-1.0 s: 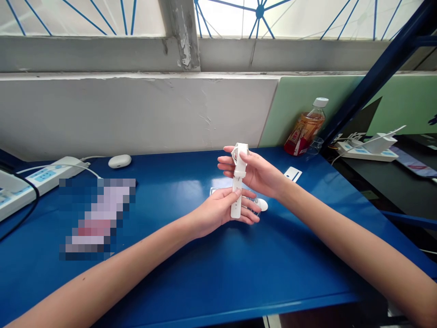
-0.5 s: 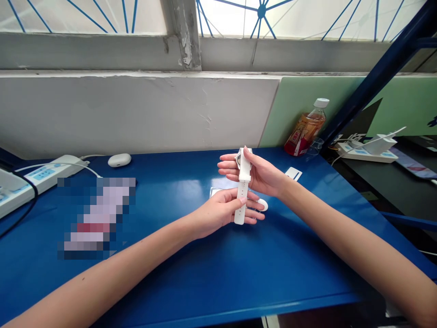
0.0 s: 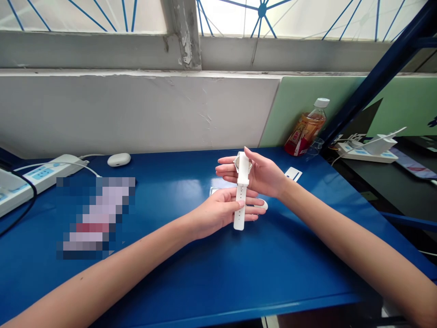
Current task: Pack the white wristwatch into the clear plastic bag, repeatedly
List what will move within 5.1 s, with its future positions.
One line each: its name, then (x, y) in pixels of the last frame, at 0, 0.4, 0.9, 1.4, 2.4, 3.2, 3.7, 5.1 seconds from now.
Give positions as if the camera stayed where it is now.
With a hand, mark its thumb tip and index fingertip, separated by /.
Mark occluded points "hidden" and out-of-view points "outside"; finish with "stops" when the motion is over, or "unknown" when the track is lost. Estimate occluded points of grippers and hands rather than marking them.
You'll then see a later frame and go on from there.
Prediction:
white wristwatch: (242, 182) (242, 182) (241, 182) (241, 182) (244, 168) (239, 178) (241, 179) (234, 176)
left hand: (254, 202)/(260, 197) (252, 201)/(259, 195) (253, 199)/(261, 200) (255, 200)/(261, 202) (224, 164)/(244, 174) (251, 188)/(250, 206) (250, 190)/(264, 205) (239, 185)/(240, 192)
right hand: (242, 150)/(221, 162) (247, 142)/(222, 159) (235, 172)/(223, 156) (240, 153)/(222, 155) (255, 134)/(252, 147) (236, 156)/(222, 157) (238, 159)/(222, 150) (259, 171)/(249, 168)

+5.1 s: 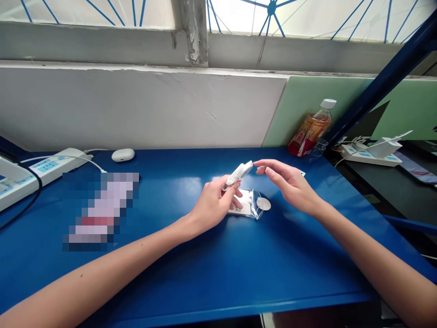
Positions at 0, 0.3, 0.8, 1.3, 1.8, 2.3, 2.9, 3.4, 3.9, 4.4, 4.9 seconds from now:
white wristwatch: (238, 174) (251, 187) (256, 192) (266, 188) (264, 186) (255, 192) (251, 196) hidden hidden hidden hidden
clear plastic bag with white insert: (240, 203) (240, 203) (240, 203) (240, 201) (237, 193) (237, 196) (239, 198) stops
left hand: (244, 183)/(244, 190) (243, 195)/(252, 188) (244, 203)/(250, 184) (248, 215)/(245, 190) (241, 202)/(239, 183) (244, 207)/(241, 189) (245, 209)/(242, 190) stops
right hand: (265, 170)/(254, 166) (255, 191)/(248, 180) (265, 194)/(256, 188) (275, 181)/(267, 183) (271, 181)/(265, 182) (260, 189)/(256, 188) (262, 201)/(256, 198) (256, 197)/(253, 191) (261, 197)/(249, 189) stops

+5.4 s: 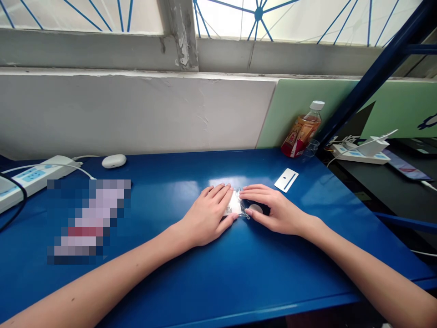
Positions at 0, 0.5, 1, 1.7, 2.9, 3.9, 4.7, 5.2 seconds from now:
left hand: (237, 216)/(235, 192) (237, 215)/(235, 192) (236, 215)/(236, 193) (239, 215)/(238, 189) (234, 213)/(235, 182) (236, 213)/(231, 188) (236, 227)/(230, 185) (234, 223)/(232, 185)
right hand: (249, 211)/(238, 200) (245, 218)/(236, 201) (238, 218)/(237, 208) (252, 193)/(233, 191) (250, 182)/(245, 184) (247, 223)/(239, 185) (249, 223)/(242, 181) (253, 226)/(245, 179)

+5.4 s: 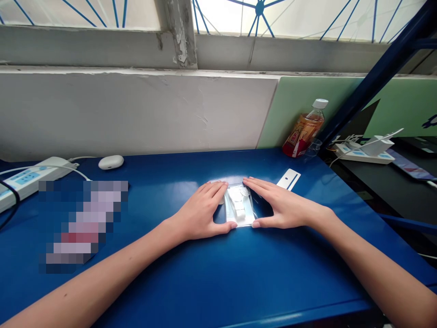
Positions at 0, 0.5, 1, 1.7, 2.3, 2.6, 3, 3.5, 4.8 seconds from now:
clear plastic bag with white insert: (240, 205) (240, 205) (240, 205) (241, 204) (238, 198) stops
left hand: (235, 226)/(232, 187) (236, 227)/(231, 186) (237, 230)/(232, 186) (238, 229)/(233, 186) (227, 206)/(227, 183) (233, 214)/(227, 185) (229, 211)/(226, 185) (233, 215)/(224, 185) (234, 213)/(223, 184)
right hand: (255, 229)/(245, 182) (255, 230)/(244, 183) (255, 230)/(245, 182) (255, 212)/(244, 180) (256, 196)/(249, 184) (256, 197)/(250, 189) (256, 209)/(244, 184) stops

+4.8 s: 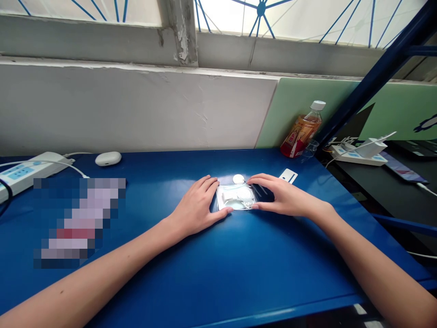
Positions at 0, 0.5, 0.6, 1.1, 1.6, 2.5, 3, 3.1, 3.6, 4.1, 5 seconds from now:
left hand: (232, 211)/(221, 183) (232, 211)/(222, 183) (233, 212)/(222, 182) (233, 215)/(222, 184) (229, 206)/(228, 188) (228, 212)/(230, 180) (230, 212)/(228, 187) (230, 212)/(230, 188) (231, 212)/(231, 191) (232, 215)/(226, 185) (228, 215)/(225, 185)
right hand: (254, 209)/(246, 185) (255, 208)/(246, 182) (255, 208)/(246, 182) (255, 212)/(246, 181) (253, 213)/(245, 181) (253, 189)/(246, 184) (251, 210)/(242, 187) (252, 210)/(241, 187) (251, 210)/(240, 189) (251, 211)/(244, 185) (264, 217)/(251, 184)

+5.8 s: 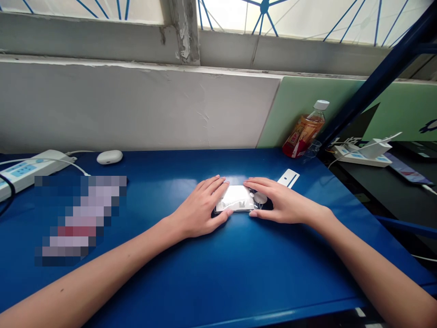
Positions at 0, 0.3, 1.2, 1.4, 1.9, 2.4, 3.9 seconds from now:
right hand: (251, 216)/(243, 186) (250, 215)/(241, 186) (244, 211)/(242, 185) (249, 201)/(243, 189) (252, 200)/(239, 189) (254, 199)/(240, 189) (248, 206)/(242, 198)

